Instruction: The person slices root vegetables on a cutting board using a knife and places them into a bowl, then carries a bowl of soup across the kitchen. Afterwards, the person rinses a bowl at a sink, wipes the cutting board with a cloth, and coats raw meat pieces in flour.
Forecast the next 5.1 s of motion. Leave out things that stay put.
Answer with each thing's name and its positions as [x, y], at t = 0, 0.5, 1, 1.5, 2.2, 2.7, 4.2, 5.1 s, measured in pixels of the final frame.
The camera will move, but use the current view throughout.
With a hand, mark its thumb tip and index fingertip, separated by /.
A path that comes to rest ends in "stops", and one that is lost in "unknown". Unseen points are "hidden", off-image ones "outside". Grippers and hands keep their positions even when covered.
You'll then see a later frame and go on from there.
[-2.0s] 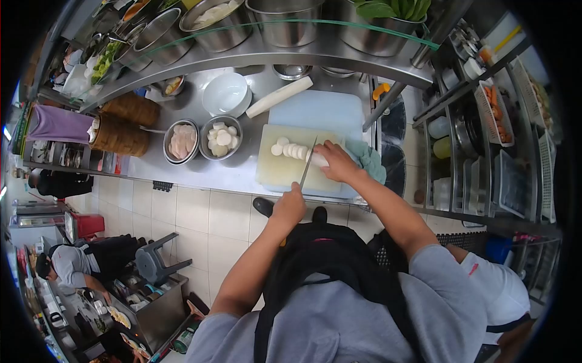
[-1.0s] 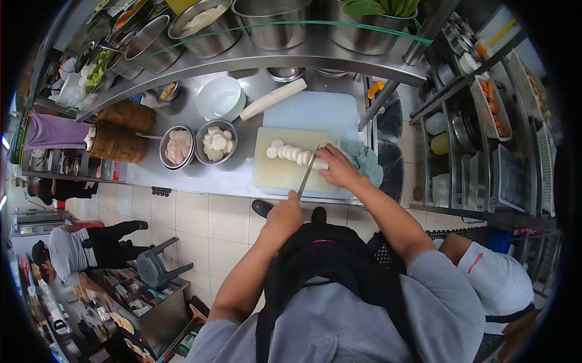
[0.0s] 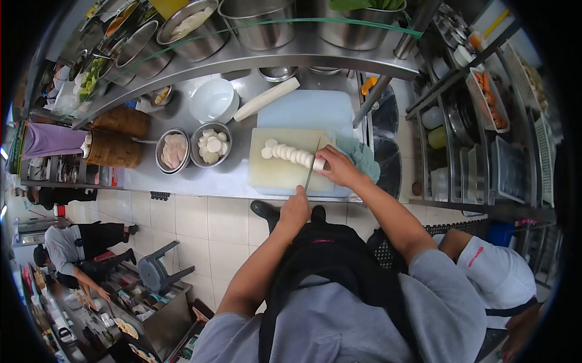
knife with orange handle: [308, 177] [307, 182] [309, 183] [261, 182] [208, 200] [193, 207] [190, 223] [254, 177]
bunch of white radish slices: [288, 153] [288, 153] [288, 153] [285, 152] [245, 143] [202, 148] [210, 146] [210, 146]
peeled white radish: [266, 99] [266, 99] [266, 99] [266, 99] [266, 99] [266, 99] [266, 99] [296, 160]
left hand: [303, 199]/[298, 195] [296, 207]/[293, 203] [300, 206]/[296, 202] [262, 203]/[256, 202] [214, 220]/[214, 221] [199, 221]/[201, 225] [200, 237]/[201, 240] [251, 202]/[247, 198]
right hand: [320, 173]/[319, 157] [321, 174]/[325, 160] [320, 175]/[323, 163] [292, 168]/[292, 143] [240, 152]/[237, 134] [210, 150]/[206, 132] [258, 109]/[246, 100] [289, 165]/[276, 149]

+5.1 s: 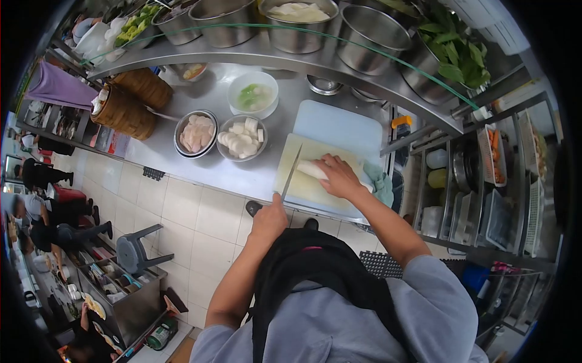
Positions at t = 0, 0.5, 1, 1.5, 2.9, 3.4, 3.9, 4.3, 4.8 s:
knife with orange handle: [287, 183] [296, 190] [298, 183] [300, 177] [311, 191] [313, 194] [317, 191] [321, 182] [324, 184]
peeled white radish: [327, 175] [327, 177] [327, 177] [328, 176] [335, 180] [337, 179] [340, 180] stops
left hand: [280, 207]/[276, 202] [286, 214]/[282, 210] [289, 205]/[284, 203] [291, 197]/[287, 194] [304, 214]/[300, 208] [305, 215]/[298, 212] [308, 209]/[302, 206] [310, 206]/[307, 201] [318, 203]/[313, 200]
right hand: [324, 179]/[316, 161] [321, 182]/[309, 164] [322, 181]/[315, 164] [322, 182]/[317, 164] [334, 186]/[326, 167] [333, 186]/[330, 169] [341, 189]/[336, 171] [340, 187]/[337, 170] [344, 187]/[342, 171]

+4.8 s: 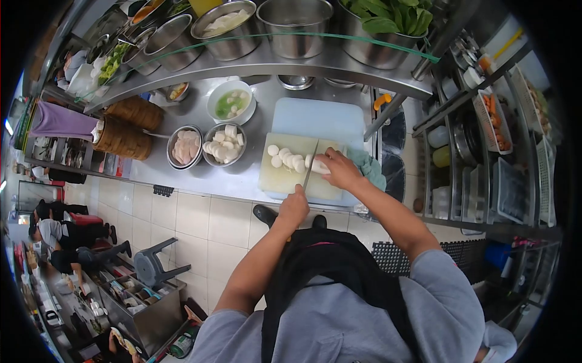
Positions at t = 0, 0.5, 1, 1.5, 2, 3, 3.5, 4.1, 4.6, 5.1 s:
knife with orange handle: [306, 177] [307, 179] [310, 181] [314, 174] [315, 175] [319, 180] [323, 182] [324, 184] stops
peeled white radish: [325, 168] [326, 165] [329, 167] [332, 167] [333, 169] [337, 171] stops
left hand: [303, 196]/[297, 194] [302, 200]/[297, 198] [301, 203]/[295, 201] [304, 198]/[298, 195] [304, 199]/[302, 193] [307, 204]/[305, 199] [310, 205]/[307, 201] stops
right hand: [325, 177]/[319, 160] [325, 175]/[318, 158] [324, 174]/[322, 158] [335, 175]/[331, 160] [333, 174]/[330, 160] [337, 179]/[333, 162] [335, 181]/[334, 162] [342, 181]/[338, 165] [339, 182]/[340, 166] [337, 182]/[341, 169]

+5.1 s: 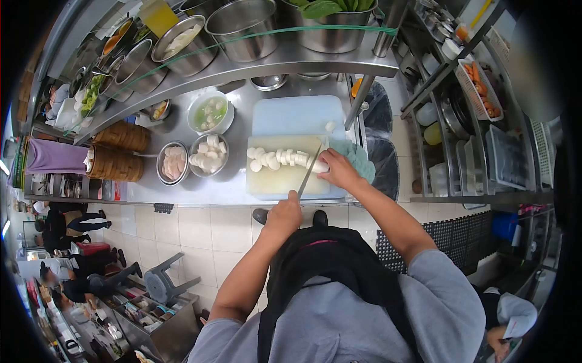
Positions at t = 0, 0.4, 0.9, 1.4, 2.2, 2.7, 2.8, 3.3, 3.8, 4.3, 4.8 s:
knife with orange handle: [305, 181] [310, 178] [312, 181] [311, 179] [314, 182] [302, 161] [295, 141] [290, 123] [278, 127] stops
peeled white radish: [322, 168] [323, 168] [324, 168] [324, 168] [326, 166] [325, 166] [324, 166] [322, 164] [322, 167] [330, 156] [288, 138]
round white radish slice: [330, 126] [330, 126] [330, 126] [330, 126] [330, 126] [330, 126] [330, 126] [330, 126] [375, 93] [304, 139] [279, 179]
left hand: [297, 203]/[290, 201] [301, 202]/[298, 197] [302, 206]/[299, 201] [300, 204]/[297, 200] [305, 207]/[302, 201] [291, 186]/[284, 182] [281, 165]/[275, 158] [280, 133]/[283, 120] [350, 106]/[350, 97] [298, 155]/[292, 141] [274, 191]/[262, 177]
right hand: [321, 176]/[323, 161] [325, 177]/[325, 163] [325, 175]/[327, 163] [324, 175]/[328, 164] [326, 174]/[329, 163] [325, 174]/[328, 163] [324, 174]/[327, 162] [318, 178]/[322, 154] [319, 180]/[321, 163] [328, 168]/[330, 151] [291, 146]/[284, 135]

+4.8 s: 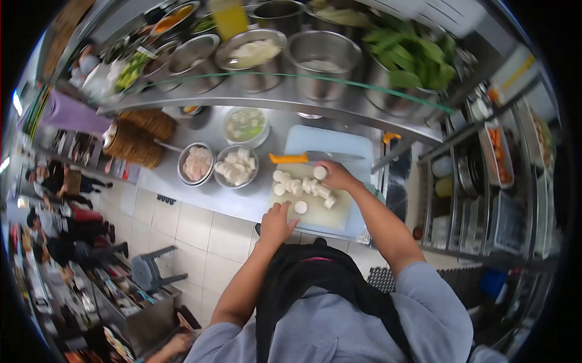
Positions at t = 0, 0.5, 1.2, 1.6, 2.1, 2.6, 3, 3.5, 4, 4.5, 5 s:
white soup bowl: [246, 125] [246, 125] [244, 126] [242, 126] [242, 126] [242, 126] [249, 128] [246, 123] [224, 123] [173, 169] [122, 231]
left hand: [296, 220]/[288, 204] [247, 246]/[243, 252] [221, 116]/[229, 118] [209, 120]/[213, 119] [178, 147]/[183, 145] [195, 126]/[198, 123] [222, 120]/[228, 120] [219, 115]/[227, 116] [198, 127]/[200, 122] [147, 181]/[153, 171] [107, 247]/[111, 239]
right hand: [321, 179]/[316, 167] [304, 155]/[303, 145] [267, 119]/[266, 123] [282, 122]/[286, 121] [287, 130]/[291, 122] [281, 122]/[284, 124] [271, 122]/[270, 124] [273, 116]/[269, 116] [249, 112]/[251, 111] [185, 147]/[191, 145] [122, 212]/[127, 208]

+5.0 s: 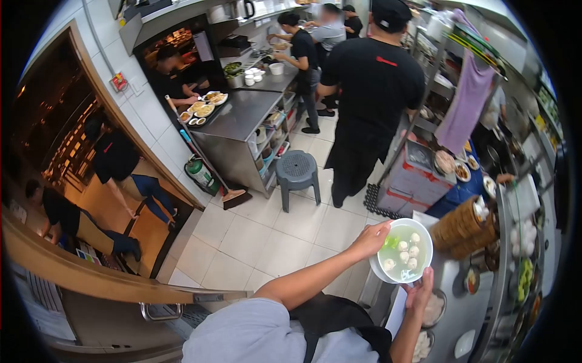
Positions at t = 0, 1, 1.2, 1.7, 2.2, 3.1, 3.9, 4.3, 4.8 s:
white soup bowl: [403, 250] [255, 115] [244, 113] stops
left hand: [388, 225]/[391, 222] [234, 113]/[236, 116] [226, 111]/[230, 113] [227, 111]/[229, 114] [223, 109]/[223, 112] [336, 132]/[340, 135] [368, 362]/outside outside outside
right hand: [428, 269]/[425, 263] [270, 104]/[269, 107] [260, 104]/[260, 107] [252, 106]/[252, 108] [257, 106]/[258, 109] [302, 273]/[296, 280] outside outside outside

